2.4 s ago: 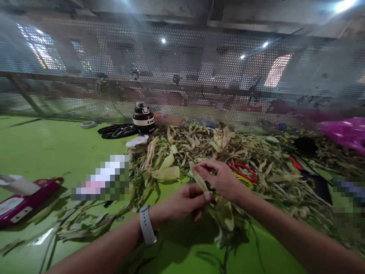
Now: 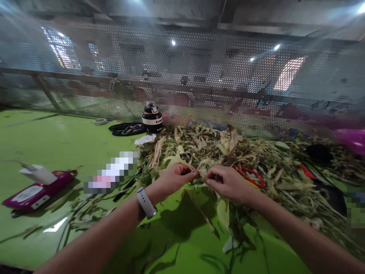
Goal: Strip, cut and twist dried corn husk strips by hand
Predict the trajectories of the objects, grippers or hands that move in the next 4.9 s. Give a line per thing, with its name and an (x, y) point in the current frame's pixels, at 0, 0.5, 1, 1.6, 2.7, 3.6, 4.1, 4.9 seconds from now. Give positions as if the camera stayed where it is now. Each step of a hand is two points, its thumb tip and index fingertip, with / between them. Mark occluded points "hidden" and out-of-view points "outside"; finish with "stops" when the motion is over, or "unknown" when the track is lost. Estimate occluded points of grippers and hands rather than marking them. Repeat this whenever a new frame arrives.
twisted corn husk strips: (200, 177) (205, 181) (206, 190) (207, 178) (197, 176) (197, 179) (200, 175) (204, 177)
left hand: (202, 174)/(201, 179) (215, 191)/(217, 200) (216, 198)/(212, 206) (207, 176)/(211, 183) (203, 170)/(207, 168) (202, 169)/(204, 167) (199, 166)/(205, 170) (203, 174)/(200, 179)
right hand: (208, 180)/(209, 183) (199, 175)/(199, 178) (201, 178)/(204, 188) (215, 162)/(218, 167) (203, 183)/(207, 186) (194, 197)/(203, 205) (207, 181)/(204, 182) (210, 176)/(213, 181)

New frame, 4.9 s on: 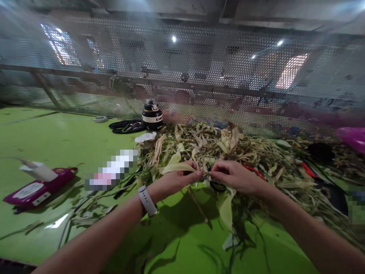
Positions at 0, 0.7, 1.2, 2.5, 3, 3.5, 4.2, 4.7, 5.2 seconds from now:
twisted corn husk strips: (204, 175) (205, 174) (207, 184) (207, 177) (205, 177) (198, 168) (200, 168) (199, 170) (205, 169)
left hand: (204, 172)/(200, 178) (207, 182)/(210, 190) unknown
right hand: (211, 174)/(213, 179) (208, 165)/(209, 168) (196, 185)/(198, 183) (211, 160)/(220, 176) (205, 167)/(205, 174) (203, 173)/(203, 175) (203, 170)/(206, 176) (203, 174)/(205, 181) (211, 167)/(210, 167)

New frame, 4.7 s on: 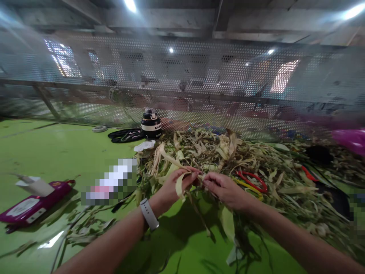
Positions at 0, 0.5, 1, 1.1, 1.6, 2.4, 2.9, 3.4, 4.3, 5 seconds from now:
twisted corn husk strips: (199, 178) (204, 178) (202, 181) (203, 183) (205, 185) (201, 170) (198, 176) (201, 186) (205, 186) (209, 190)
left hand: (201, 175)/(200, 176) (201, 183)/(203, 174) (200, 181)/(199, 177) (200, 183)/(202, 179) (202, 196)/(201, 190) (193, 168)/(199, 172) (198, 173)/(197, 177) (204, 182)/(202, 178) (207, 195)/(209, 190) (205, 193)/(209, 191)
right hand: (203, 183)/(206, 190) (211, 175)/(209, 175) (203, 190)/(204, 196) (204, 187)/(207, 196) (200, 181)/(201, 186) (213, 168)/(210, 169) (202, 181)/(198, 181) (206, 211)/(197, 206) (210, 197)/(209, 195) (213, 187)/(210, 190)

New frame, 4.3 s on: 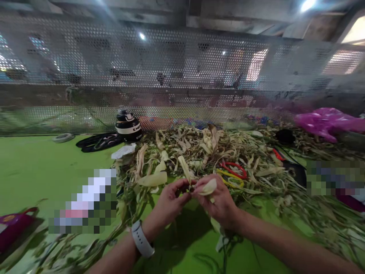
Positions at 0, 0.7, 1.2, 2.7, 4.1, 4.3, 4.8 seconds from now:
left hand: (194, 193)/(196, 188) (191, 193)/(195, 190) (199, 193)/(196, 193) (192, 197)/(196, 195) (195, 187)/(192, 190) (197, 189)/(194, 188) (190, 180)/(188, 183)
right hand: (197, 195)/(196, 194) (199, 185)/(197, 187) (200, 182)/(199, 185) (196, 194)/(195, 192) (199, 183)/(200, 186) (199, 183)/(201, 186) (202, 185)/(201, 181)

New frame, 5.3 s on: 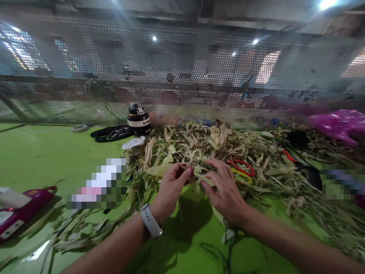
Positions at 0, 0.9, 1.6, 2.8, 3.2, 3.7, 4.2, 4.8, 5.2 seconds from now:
twisted corn husk strips: (197, 172) (204, 174) (201, 174) (201, 178) (202, 179) (201, 174) stops
left hand: (195, 169)/(192, 171) (203, 178)/(202, 176) (198, 175)/(196, 177) (202, 183)/(193, 178) (202, 190)/(198, 188) (196, 174)/(185, 172) (198, 179)/(187, 173) (198, 178)/(188, 173) (199, 186)/(198, 183)
right hand: (206, 183)/(203, 183) (210, 175)/(208, 175) (213, 166)/(210, 158) (204, 178)/(204, 178) (206, 173)/(206, 178) (220, 179)/(205, 177) (209, 184)/(207, 186) (206, 182)/(204, 187) (206, 183)/(206, 176)

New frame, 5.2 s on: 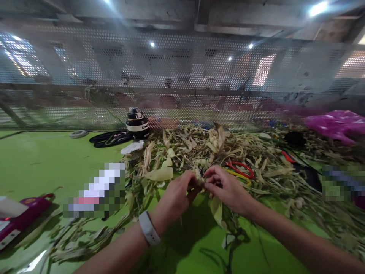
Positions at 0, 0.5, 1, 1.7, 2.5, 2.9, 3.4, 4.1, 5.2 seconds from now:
twisted corn husk strips: (200, 178) (202, 184) (203, 186) (214, 203) (201, 181) (201, 180) (198, 178) (199, 174) (203, 186)
left hand: (198, 189)/(196, 187) (200, 192)/(201, 197) (199, 193)/(200, 198) (219, 222)/(223, 225) (208, 188)/(204, 189) (206, 187)/(203, 183) (199, 178)/(194, 180) (202, 178)/(203, 173) (209, 192)/(208, 194)
right hand: (204, 186)/(205, 179) (202, 184)/(205, 186) (202, 196)/(204, 194) (206, 178)/(209, 180) (209, 175)/(203, 176) (209, 169)/(211, 183) (207, 176)/(214, 186) (198, 193)/(197, 192) (205, 193)/(201, 192)

